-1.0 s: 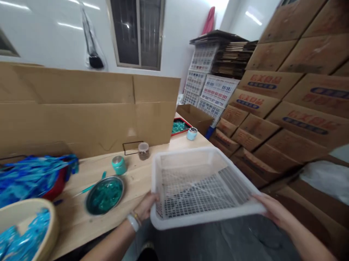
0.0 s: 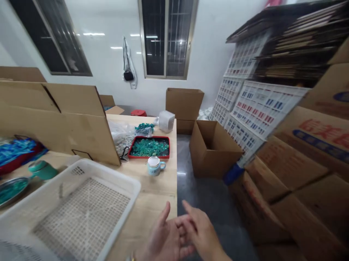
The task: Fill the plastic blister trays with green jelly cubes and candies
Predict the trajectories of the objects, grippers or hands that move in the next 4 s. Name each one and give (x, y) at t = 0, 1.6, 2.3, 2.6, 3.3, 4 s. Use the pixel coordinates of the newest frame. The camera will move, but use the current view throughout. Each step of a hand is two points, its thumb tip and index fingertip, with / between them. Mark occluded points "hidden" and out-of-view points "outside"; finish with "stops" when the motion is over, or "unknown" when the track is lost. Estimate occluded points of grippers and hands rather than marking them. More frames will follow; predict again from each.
left hand: (170, 197)/(193, 211) (151, 124)/(150, 121) (148, 119)/(142, 117) (148, 125)/(143, 124) (133, 124)/(133, 125) (146, 126)/(145, 126)
right hand: (183, 219)/(180, 200) (145, 119)/(146, 120) (145, 122)/(144, 124) unknown

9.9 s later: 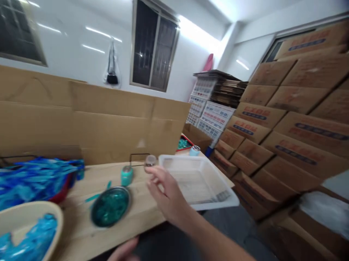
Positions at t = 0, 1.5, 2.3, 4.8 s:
left hand: (148, 226)/(151, 207) (213, 151)/(208, 148) (197, 149)/(194, 150) (196, 143)/(193, 144)
right hand: (147, 187)/(140, 172) (227, 146)/(224, 148) (206, 141)/(204, 143) (188, 134)/(186, 135)

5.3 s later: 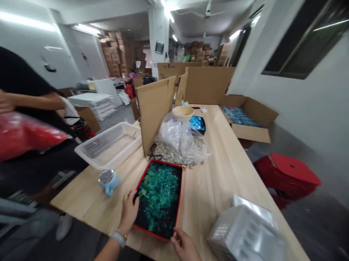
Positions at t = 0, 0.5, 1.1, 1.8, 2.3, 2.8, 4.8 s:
red tray of green jelly cubes: (159, 197) (157, 193) (168, 191) stops
clear bag of red candies: (25, 136) (25, 136) (25, 136) (25, 136) (235, 159) (218, 166) (235, 160)
clear bag of red candies: hidden hidden outside outside hidden hidden (205, 158)
left hand: (138, 195)/(138, 191) (149, 197)/(148, 207) outside outside (246, 162)/(236, 168) (234, 168)/(224, 166) (208, 139)/(203, 142)
right hand: (173, 235)/(171, 228) (199, 247)/(189, 228) outside (327, 180)/(313, 181) (255, 142)/(249, 144) (218, 153)/(213, 151) (218, 141)/(208, 141)

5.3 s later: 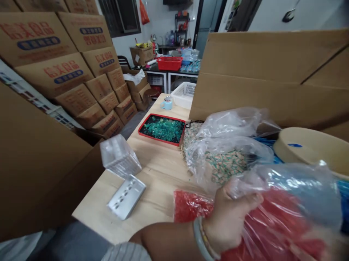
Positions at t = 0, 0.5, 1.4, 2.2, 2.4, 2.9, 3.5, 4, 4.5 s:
clear bag of red candies: (281, 221) (234, 216) stops
tall stack of clear blister trays: (120, 157) (121, 159) (110, 150) (108, 149) (108, 149) (108, 149) (108, 149) (113, 149) (128, 143)
left hand: (267, 202)/(261, 185) (129, 163)/(122, 147) (100, 163)/(104, 152) (125, 170)/(131, 167) (138, 161)/(140, 160) (137, 158)/(139, 159) (153, 155)/(156, 157) (108, 137)/(111, 138) unknown

